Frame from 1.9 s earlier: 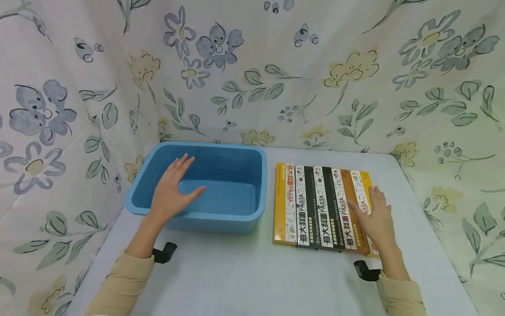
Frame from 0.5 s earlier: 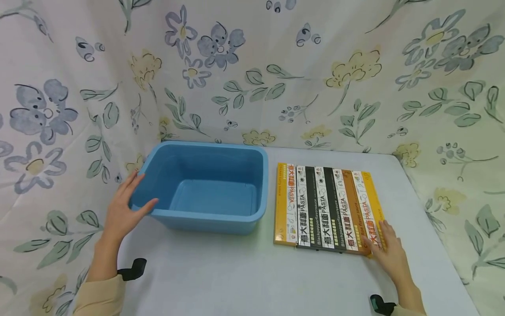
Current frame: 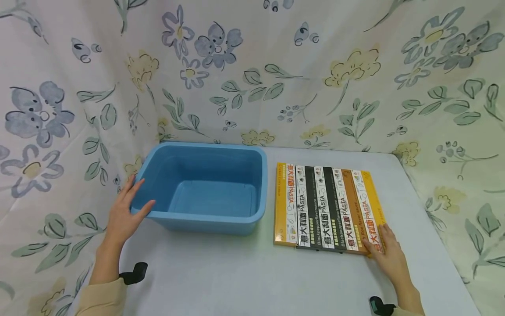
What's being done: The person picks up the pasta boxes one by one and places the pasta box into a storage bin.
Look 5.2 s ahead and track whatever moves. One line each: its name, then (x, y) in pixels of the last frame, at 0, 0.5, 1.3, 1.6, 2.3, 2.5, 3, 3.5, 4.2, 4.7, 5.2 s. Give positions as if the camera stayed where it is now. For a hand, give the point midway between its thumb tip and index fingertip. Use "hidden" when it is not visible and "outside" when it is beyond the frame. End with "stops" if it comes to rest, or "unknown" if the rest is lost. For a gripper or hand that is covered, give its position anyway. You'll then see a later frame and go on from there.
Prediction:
yellow pasta box: (370, 212) (370, 211) (373, 210) (373, 210) (374, 210) (375, 211) (380, 210) (381, 205) (376, 195) (370, 191) (361, 188)
right hand: (375, 233) (380, 234) (382, 233) (384, 234) (387, 233) (389, 234) (396, 235) (400, 230) (398, 220) (393, 217) (384, 214)

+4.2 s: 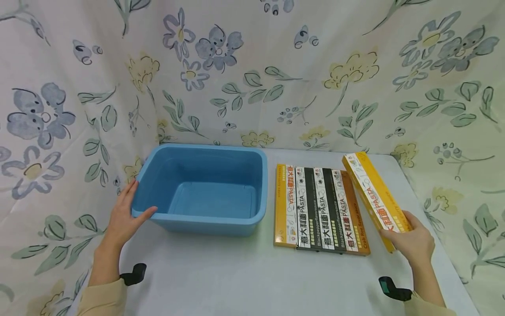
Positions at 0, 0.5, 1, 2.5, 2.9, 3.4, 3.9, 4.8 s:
yellow pasta box: (376, 196) (369, 191) (361, 189) (321, 183) (307, 185) (288, 191) (264, 187) (232, 190)
right hand: (397, 220) (392, 217) (383, 215) (347, 203) (335, 206) (319, 209) (297, 201) (263, 195)

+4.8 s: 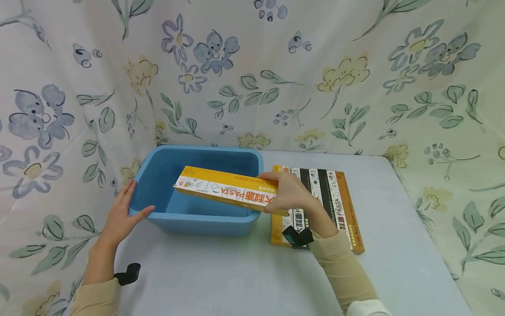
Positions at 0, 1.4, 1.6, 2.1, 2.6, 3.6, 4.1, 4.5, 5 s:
yellow pasta box: (229, 189) (205, 200) (202, 203) (193, 205) (197, 206) (207, 210) stops
right hand: (259, 194) (219, 197) (214, 200) (204, 203) (210, 208) (198, 190) (220, 172) (247, 177) (267, 186)

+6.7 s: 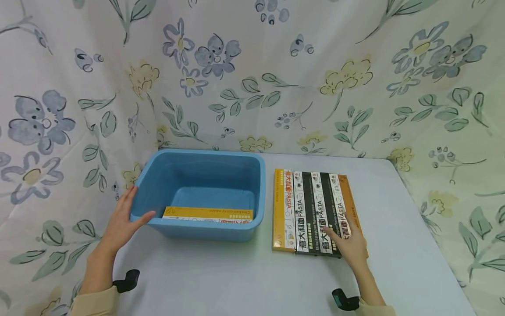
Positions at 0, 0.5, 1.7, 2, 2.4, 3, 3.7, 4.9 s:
brown pasta box: (347, 215) (347, 215) (347, 213) (347, 213) (347, 213) (349, 212) (350, 207) (339, 201)
right hand: (338, 222) (355, 230) (358, 234) (358, 234) (356, 235) (359, 233) (365, 230) (356, 223)

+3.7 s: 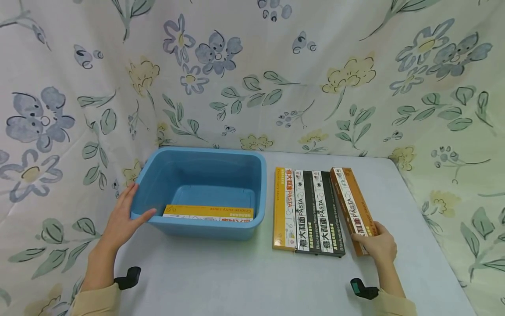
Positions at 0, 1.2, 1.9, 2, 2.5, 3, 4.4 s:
brown pasta box: (352, 207) (340, 201) (325, 193) (324, 192) (317, 188) (312, 183) (262, 176)
right hand: (366, 230) (358, 222) (344, 214) (343, 212) (339, 209) (335, 201) (289, 186)

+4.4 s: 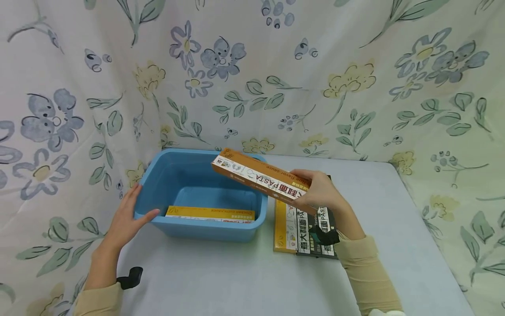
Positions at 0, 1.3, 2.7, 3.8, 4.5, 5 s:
brown pasta box: (264, 177) (227, 181) (220, 186) (204, 193) (216, 199) (216, 199)
right hand: (290, 188) (245, 179) (230, 184) (218, 193) (223, 173) (246, 167)

